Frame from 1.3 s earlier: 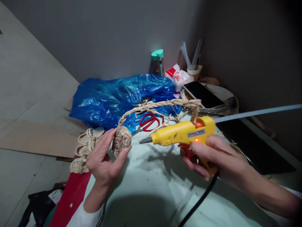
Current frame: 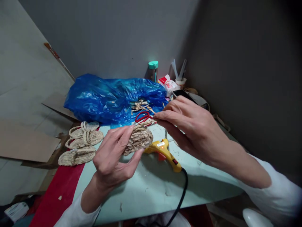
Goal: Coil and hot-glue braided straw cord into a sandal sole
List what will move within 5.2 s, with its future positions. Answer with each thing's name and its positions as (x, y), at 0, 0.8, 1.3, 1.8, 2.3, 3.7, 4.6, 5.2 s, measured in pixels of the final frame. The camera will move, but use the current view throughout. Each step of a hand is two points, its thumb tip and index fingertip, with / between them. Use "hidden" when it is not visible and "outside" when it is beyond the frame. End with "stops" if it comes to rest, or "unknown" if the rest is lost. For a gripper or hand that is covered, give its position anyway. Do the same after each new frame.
coiled straw sole with braided cord tail: (138, 139) (140, 138) (140, 137) (139, 137) (139, 137) (140, 136) (139, 138) (146, 132)
left hand: (139, 145)/(139, 128) (141, 146)/(142, 128) (140, 143)/(139, 127) (136, 144)/(133, 126) (136, 143)/(135, 125) (139, 142)/(139, 128) (140, 138)/(139, 125) (149, 137)/(141, 119)
right hand: (162, 121)/(158, 127) (163, 137)/(159, 139) (163, 138)/(156, 145) (163, 140)/(154, 124) (161, 138)/(149, 126) (152, 127)/(149, 131) (158, 134)/(143, 123) (153, 129)/(152, 127)

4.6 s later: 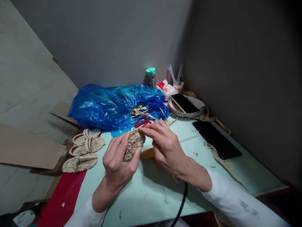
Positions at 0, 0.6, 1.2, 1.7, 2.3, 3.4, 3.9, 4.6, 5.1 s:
coiled straw sole with braided cord tail: (134, 144) (141, 139) (159, 141) (165, 135) (162, 133) (158, 137) (156, 137) (156, 146) (153, 147)
left hand: (137, 144)/(134, 132) (145, 143)/(136, 127) (142, 149)/(149, 137) (124, 138)/(127, 129) (143, 138)/(144, 137) (152, 151)/(154, 141) (145, 142)/(143, 128) (146, 142)/(154, 134) (145, 140)/(147, 131)
right hand: (153, 141)/(138, 130) (148, 136)/(146, 134) (174, 150)/(166, 140) (184, 147)/(169, 141) (176, 150)/(166, 142) (171, 159)/(160, 150) (168, 143)/(160, 137) (162, 148)/(157, 137) (160, 148)/(155, 138)

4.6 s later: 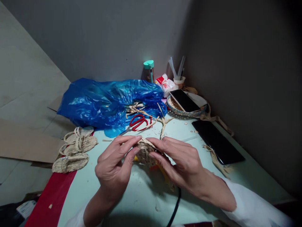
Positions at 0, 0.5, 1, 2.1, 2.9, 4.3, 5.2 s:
coiled straw sole with braided cord tail: (145, 152) (142, 153) (141, 152) (142, 157) (144, 154) (144, 161) (143, 159)
left hand: (135, 146)/(143, 139) (134, 144)/(136, 135) (135, 143)/(135, 142) (132, 147)/(142, 147) unknown
right hand: (153, 154)/(146, 142) (151, 154)/(145, 143) (149, 157)/(142, 146) (148, 157)/(140, 152) (152, 147)/(146, 147) (150, 151)/(144, 146) (150, 150)/(144, 142)

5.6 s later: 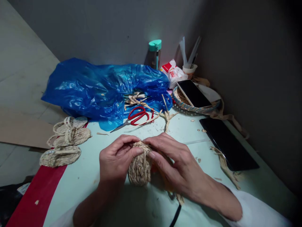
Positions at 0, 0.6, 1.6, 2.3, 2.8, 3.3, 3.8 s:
yellow hot glue gun: (161, 173) (161, 173) (161, 173) (161, 173) (161, 173) (161, 173) (153, 161)
coiled straw sole with braided cord tail: (140, 164) (137, 160) (123, 157) (126, 155) (127, 169) (122, 155) (121, 163)
left hand: (143, 146)/(139, 142) (134, 135)/(131, 126) (124, 130)/(120, 125) (120, 127)/(118, 121) (124, 133)/(119, 125) (118, 126)/(114, 119) (107, 134)/(109, 123)
right hand: (150, 153)/(141, 145) (168, 147)/(155, 133) (170, 129)/(149, 116) (171, 151)/(168, 144) (190, 58)/(187, 63) (139, 81)/(130, 77) (159, 173)/(163, 170)

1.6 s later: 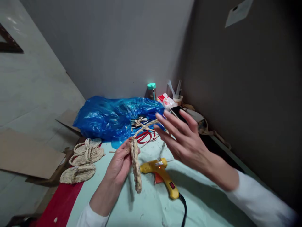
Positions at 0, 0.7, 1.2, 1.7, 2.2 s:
coiled straw sole with braided cord tail: (135, 165) (137, 165) (139, 173) (135, 162) (137, 164)
left hand: (136, 144)/(132, 141) (131, 143)/(131, 138) (135, 146)/(132, 140) (132, 141)/(128, 137) (129, 144)/(127, 138)
right hand: (165, 139)/(153, 132) (170, 159)/(167, 155) (171, 100)/(171, 102) (144, 111)/(138, 108) (164, 184)/(167, 182)

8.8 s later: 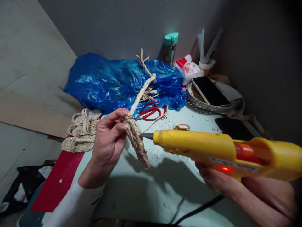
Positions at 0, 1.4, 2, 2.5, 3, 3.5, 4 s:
yellow hot glue gun: (229, 154) (227, 162) (229, 158) (213, 147) (197, 143) (188, 158) (197, 168)
coiled straw sole with braided cord tail: (136, 141) (137, 141) (139, 145) (134, 140) (125, 135) (127, 132) (149, 165)
left hand: (129, 124)/(122, 116) (129, 122)/(122, 113) (131, 124)/(124, 114) (124, 118)/(117, 110) (112, 112)/(109, 105) (113, 109)/(112, 104) (148, 135)/(144, 124)
right hand: (207, 178)/(193, 148) (200, 177)/(184, 154) (199, 174)/(183, 155) (197, 163)/(195, 176) (191, 145)/(189, 170) (186, 161)/(198, 176) (173, 129)/(164, 126)

